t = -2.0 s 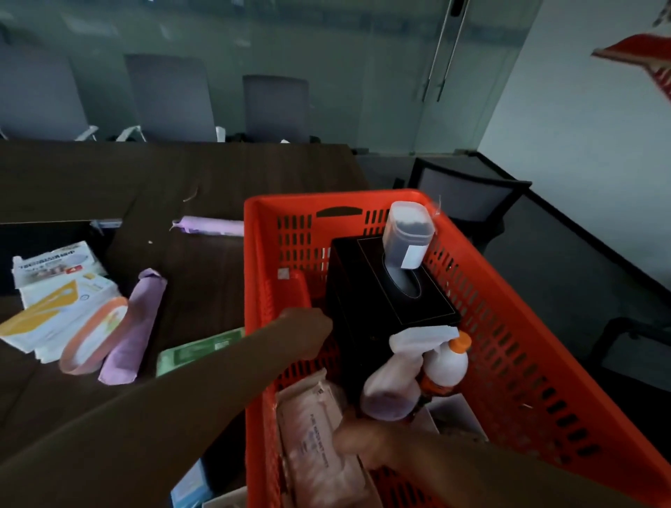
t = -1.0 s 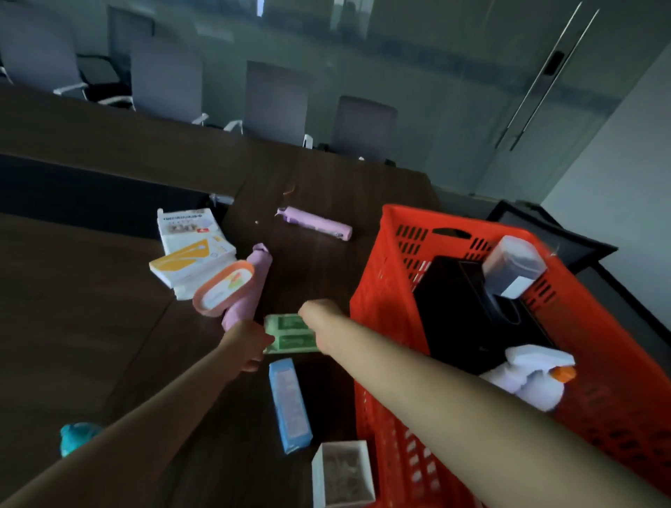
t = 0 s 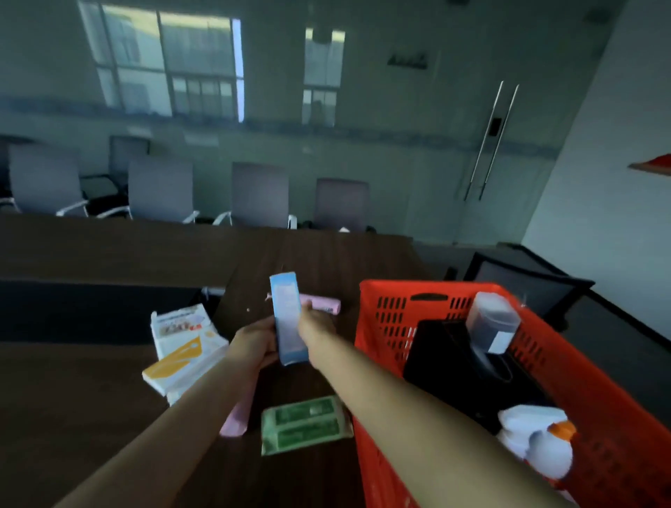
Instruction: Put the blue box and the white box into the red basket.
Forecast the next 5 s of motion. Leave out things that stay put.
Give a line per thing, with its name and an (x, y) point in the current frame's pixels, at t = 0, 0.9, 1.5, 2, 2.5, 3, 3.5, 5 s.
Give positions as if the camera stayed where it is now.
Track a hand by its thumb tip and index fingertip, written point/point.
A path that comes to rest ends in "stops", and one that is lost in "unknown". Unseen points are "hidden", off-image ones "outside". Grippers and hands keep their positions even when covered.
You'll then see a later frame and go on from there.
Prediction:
light blue box: (288, 317) (478, 343) (474, 341) stops
small open white box: outside outside outside outside outside outside (398, 314) outside
left hand: (274, 342)/(291, 319) (473, 358)/(484, 350) (428, 303)/(438, 296) (274, 444)/(279, 449) outside outside (376, 295)/(382, 301) (452, 346)/(449, 348)
right hand: (310, 302)/(307, 321) (500, 334)/(482, 340) (467, 282)/(455, 287) (316, 405)/(316, 408) outside (331, 481)/(328, 477) (434, 290)/(426, 296) (489, 418)/(465, 414)

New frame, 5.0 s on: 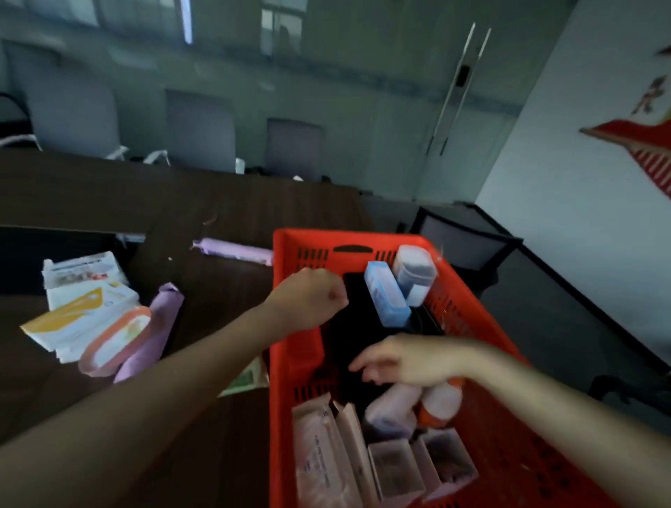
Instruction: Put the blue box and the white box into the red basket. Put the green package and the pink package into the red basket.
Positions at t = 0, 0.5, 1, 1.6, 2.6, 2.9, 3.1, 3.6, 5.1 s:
green wipes package: (247, 378) (247, 378) (224, 377) (197, 298) (333, 299) (309, 320) (305, 318) (253, 290) (253, 290)
orange-rimmed oval container: (115, 340) (115, 340) (115, 340) (115, 340) (115, 340) (115, 340) (115, 340) (115, 340) (285, 213)
left hand: (343, 298)/(343, 300) (133, 361)/(130, 367) (160, 379)/(160, 383) (144, 313)/(155, 304) (322, 258)/(326, 260) (290, 248)/(294, 245) (234, 252)/(241, 251) (83, 294)/(95, 297) (225, 236)/(240, 227)
right hand: (368, 369)/(350, 365) (215, 329)/(214, 309) (238, 348)/(252, 336) (230, 277)/(238, 279) (347, 332)/(344, 321) (323, 341)/(320, 335) (324, 327)/(322, 334) (190, 233)/(189, 238) (310, 202)/(321, 188)

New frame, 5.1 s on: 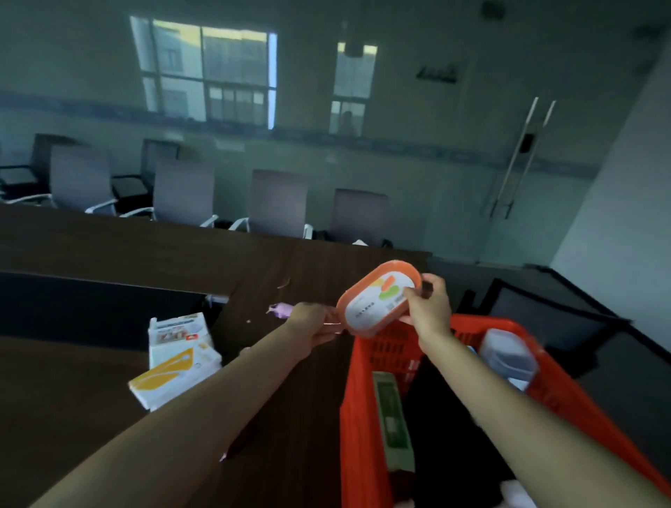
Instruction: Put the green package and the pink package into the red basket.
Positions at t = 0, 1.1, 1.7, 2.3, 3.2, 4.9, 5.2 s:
orange-rimmed oval container: (379, 299) hidden hidden hidden hidden outside hidden
plain pink roll package: (237, 416) (237, 416) (240, 399) (264, 371) (251, 314) (404, 422) (401, 425)
pink roll package with printed label: (281, 310) (281, 310) (281, 310) (305, 312) (315, 287) hidden outside
left hand: (325, 321)/(341, 314) (214, 377)/(221, 377) (248, 405)/(224, 397) (265, 360)/(254, 357) (266, 297)/(252, 300) (440, 408)/(422, 411) (438, 413)/(413, 410)
right hand: (406, 290)/(415, 276) (304, 322)/(306, 318) (279, 366)/(291, 364) (307, 327)/(313, 308) (306, 290)/(322, 287) unknown

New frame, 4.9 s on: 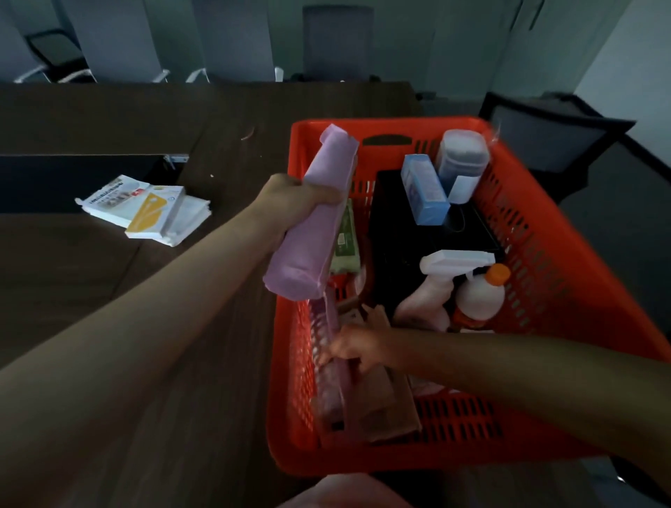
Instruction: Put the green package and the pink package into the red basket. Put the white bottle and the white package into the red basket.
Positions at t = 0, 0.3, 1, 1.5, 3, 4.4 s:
plain pink roll package: (315, 215) (313, 217) (333, 247) (335, 340) hidden (371, 293)
white bottle with teal cap: hidden hidden hidden outside outside (397, 332)
long white and yellow box: hidden hidden hidden outside outside (313, 183)
left hand: (343, 191)/(331, 201) (343, 197)/(326, 203) (313, 181)/(315, 196) (225, 244)/(229, 246) (41, 494)/outside (345, 215)/(341, 144)

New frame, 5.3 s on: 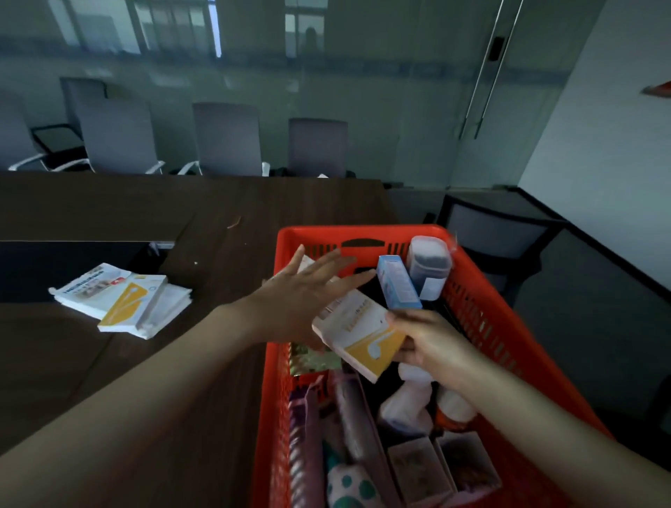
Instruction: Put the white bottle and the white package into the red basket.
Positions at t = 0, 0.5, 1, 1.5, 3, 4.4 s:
long white and yellow box: (341, 319) (320, 394) hidden hidden hidden (320, 430)
yellow and white earphone box: (133, 302) (133, 302) (133, 302) (133, 302) (229, 178) (363, 436)
white dishcloth package: (117, 297) (117, 297) (117, 297) (117, 297) (201, 125) (315, 281)
left hand: (329, 343)/(369, 263) (280, 331)/(291, 277) (168, 296)/(162, 252) (89, 312)/(81, 317) (201, 194)/(206, 174) (283, 238)/(292, 254)
right hand: (382, 316)/(376, 319) (343, 402)/(347, 406) (224, 228)/(218, 220) (149, 284)/(166, 285) (263, 175)/(279, 165) (376, 234)/(350, 254)

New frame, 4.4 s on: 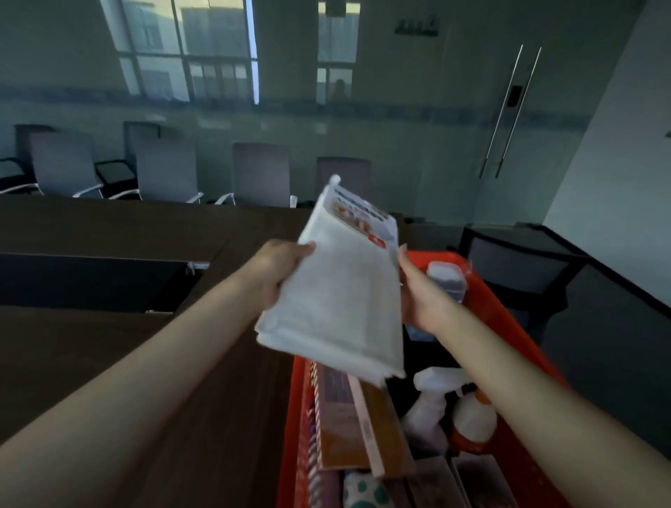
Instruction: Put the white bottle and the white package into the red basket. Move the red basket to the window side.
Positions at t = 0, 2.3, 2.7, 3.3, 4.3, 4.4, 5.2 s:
red plastic basket: (430, 398) (452, 378) (611, 476) hidden hidden hidden hidden
right hand: (395, 251)/(372, 268) (577, 406)/(563, 398) outside unknown

